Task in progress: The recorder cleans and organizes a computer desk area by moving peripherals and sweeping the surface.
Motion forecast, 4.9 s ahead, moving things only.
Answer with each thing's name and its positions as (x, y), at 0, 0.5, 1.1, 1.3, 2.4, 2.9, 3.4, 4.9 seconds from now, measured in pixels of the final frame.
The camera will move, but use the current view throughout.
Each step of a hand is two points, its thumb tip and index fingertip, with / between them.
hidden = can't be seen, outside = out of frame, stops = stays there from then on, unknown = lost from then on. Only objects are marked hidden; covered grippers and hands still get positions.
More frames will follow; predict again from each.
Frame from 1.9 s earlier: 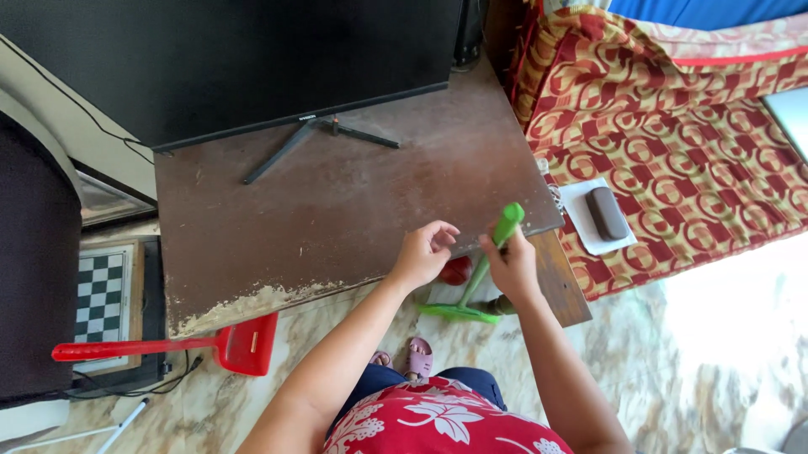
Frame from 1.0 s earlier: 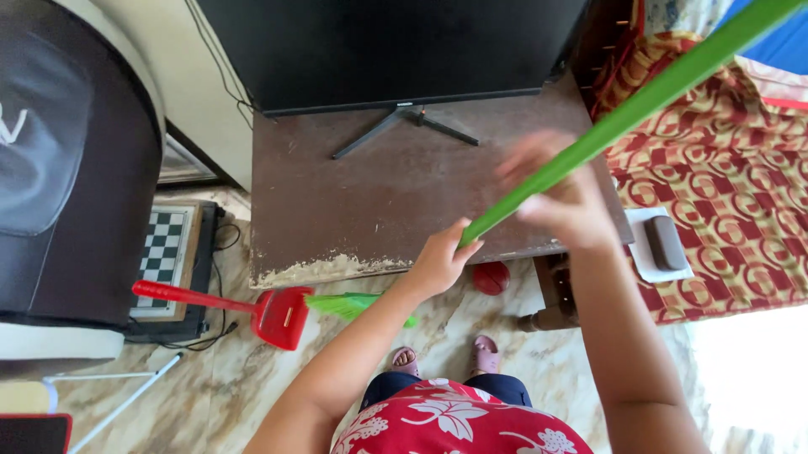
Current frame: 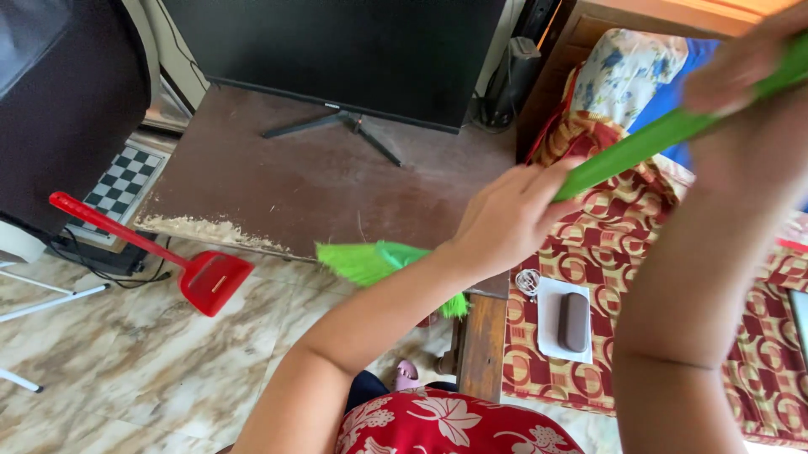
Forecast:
green plastic broom: (452, 250) (532, 116) (523, 228) (536, 191) (517, 170) (488, 227) (522, 177) (433, 172)
left hand: (579, 204)/(581, 166) (676, 121)/(685, 78) (618, 264)/(630, 255) (642, 232)/(653, 233) (578, 207)/(600, 195) (537, 266)/(546, 248) (607, 224)/(605, 196) (517, 186)/(510, 185)
right hand: outside/(740, 85) outside outside/(723, 329) outside/(745, 333) (693, 246)/(657, 229) (652, 290)/(622, 315) (757, 273)/(714, 291) (619, 170)/(600, 201)

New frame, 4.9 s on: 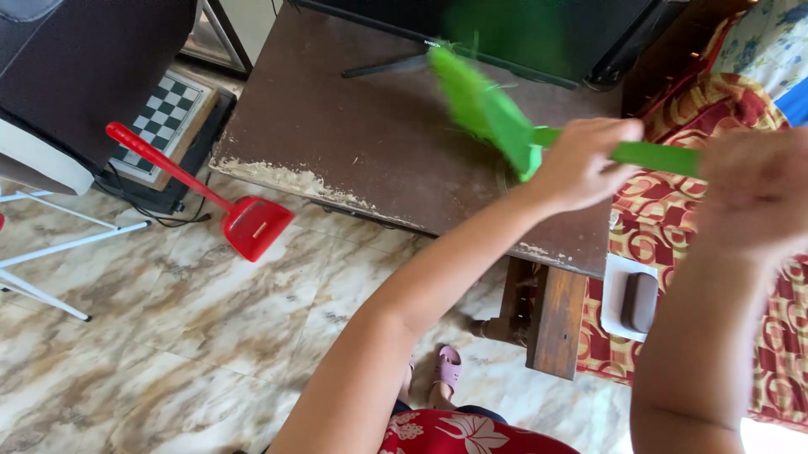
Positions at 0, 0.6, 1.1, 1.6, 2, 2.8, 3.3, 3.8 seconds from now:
green plastic broom: (545, 137) (397, 186) (464, 87) (391, 188) (477, 102) (241, 190) (283, 76) (220, 172)
left hand: (647, 162)/(638, 160) (506, 184)/(495, 192) (556, 96)/(540, 108) (484, 191)/(470, 205) (604, 129)/(583, 141) (341, 205)/(339, 200) (371, 95)/(356, 93) (330, 167)/(324, 172)
right hand: outside/(773, 191) (660, 135)/(633, 175) (661, 52)/(650, 93) (617, 144)/(611, 190) (720, 159)/(656, 157) (353, 143)/(357, 187) (379, 61)/(382, 91) (341, 119)/(350, 161)

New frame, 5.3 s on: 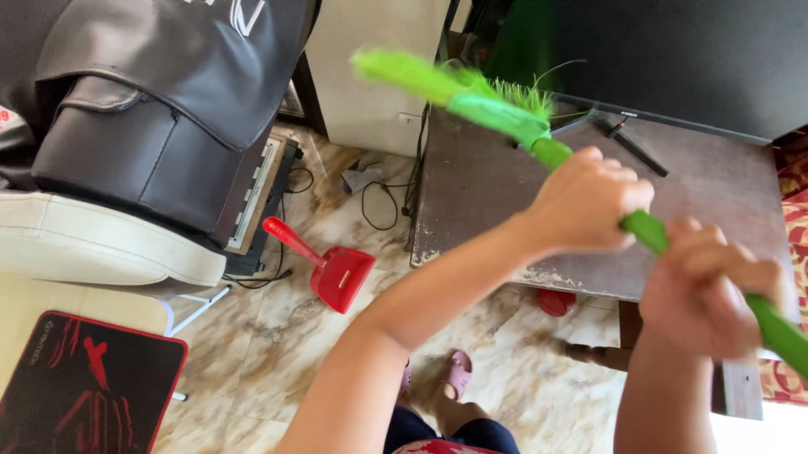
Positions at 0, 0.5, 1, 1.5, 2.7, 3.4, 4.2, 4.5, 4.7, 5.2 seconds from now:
green plastic broom: (550, 153) (515, 161) (553, 256) (581, 233) (646, 263) outside outside outside (798, 272) outside
left hand: (630, 218)/(619, 216) (573, 198)/(560, 203) (685, 343)/(663, 335) (660, 279)/(656, 271) (736, 256)/(719, 250) outside outside outside outside outside
right hand: (712, 290)/(714, 290) (602, 208)/(602, 223) (785, 367)/(776, 379) (719, 262)/(704, 292) outside outside outside outside outside outside

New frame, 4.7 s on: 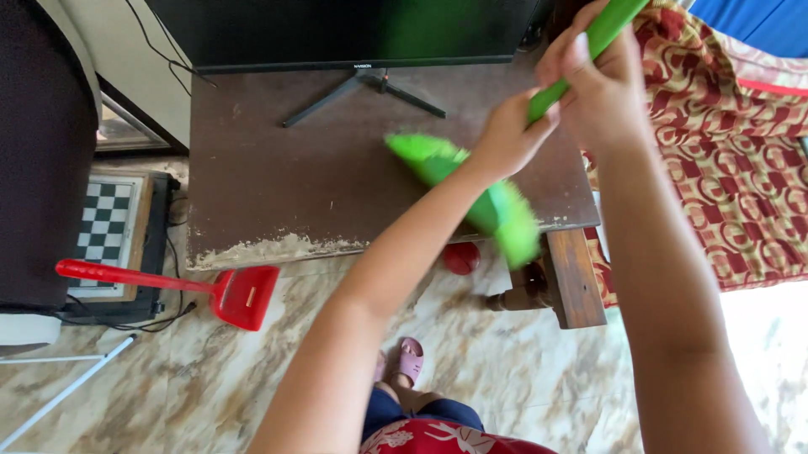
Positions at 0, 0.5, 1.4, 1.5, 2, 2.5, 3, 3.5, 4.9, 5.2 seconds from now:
green plastic broom: (486, 174) (526, 171) (631, 141) (658, 123) (606, 44) (608, 132) (571, 70) (424, 127) (123, 85) (165, 106)
left hand: (556, 116)/(547, 126) (665, 113)/(662, 80) (706, 101)/(692, 88) (757, 76)/(744, 51) (659, 7)/(649, 10) (677, 89)/(660, 103) (695, 20)/(670, 19) (480, 94)/(474, 93) (233, 2)/outside (244, 64)/(246, 64)
right hand: (563, 52)/(568, 44) (765, 3)/(722, 32) (802, 21)/(783, 39) outside outside (745, 10)/(745, 38) outside (511, 66)/(513, 69) outside (185, 74)/(194, 69)

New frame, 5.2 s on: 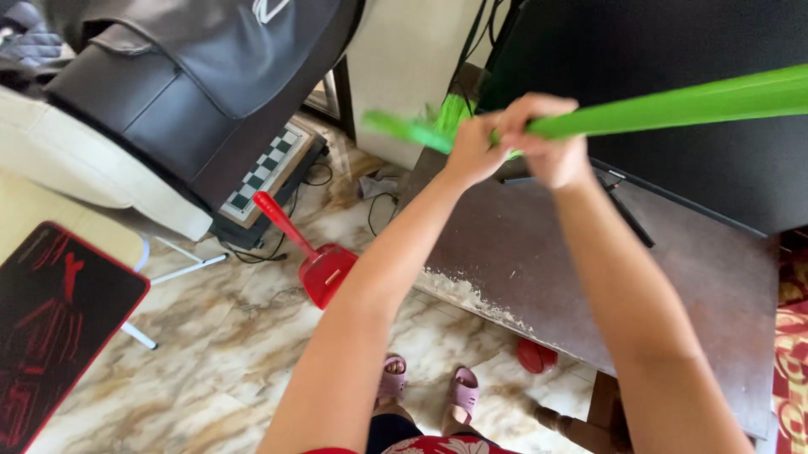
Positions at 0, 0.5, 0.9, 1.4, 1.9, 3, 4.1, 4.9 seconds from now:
green plastic broom: (454, 141) (440, 225) (674, 205) outside outside (549, 219) (554, 212) (554, 212)
left hand: (523, 135)/(521, 133) (557, 195)/(544, 192) outside outside outside (522, 236)/(529, 219) outside outside
right hand: (509, 141)/(520, 141) (655, 125)/(642, 146) unknown

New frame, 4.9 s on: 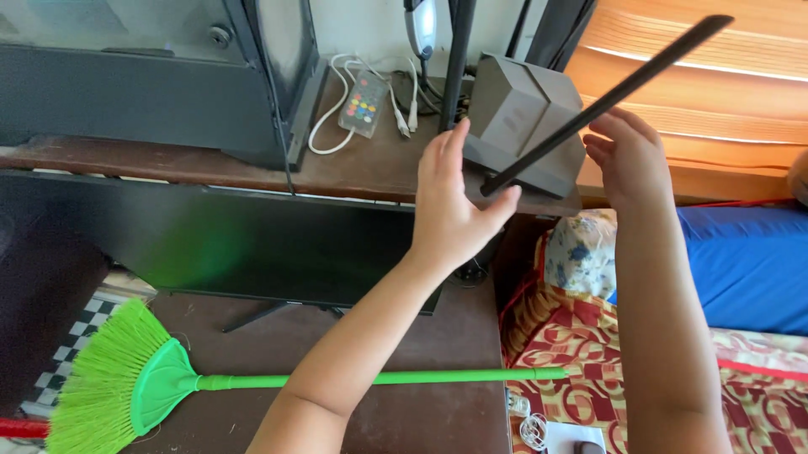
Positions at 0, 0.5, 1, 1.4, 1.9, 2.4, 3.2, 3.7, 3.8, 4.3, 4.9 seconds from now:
gray router with black antennas: (525, 126) (527, 124) (531, 113) (521, 113) (528, 115) (557, 123) (542, 126) stops
thin black cable: hidden hidden hidden hidden hidden hidden hidden (462, 203) (463, 201) (476, 213) (475, 217)
left hand: (508, 187)/(464, 120) (516, 188)/(472, 120) (515, 181)/(476, 114) (508, 178)/(487, 124) (505, 175)/(497, 124) (551, 196)/(538, 140) (473, 175)/(459, 160) (459, 168)/(450, 161) (462, 166)/(454, 159) (479, 176)/(461, 128) (474, 189)/(457, 128)
right hand: (602, 117)/(596, 108) (581, 73)/(566, 81) (594, 59)/(578, 64) (586, 57)/(573, 69) (597, 69)/(583, 80) (610, 66)/(596, 79) (603, 198)/(620, 183) (474, 220)/(481, 209) (471, 217)/(480, 213) (493, 231)/(481, 244) (478, 240)/(482, 236)

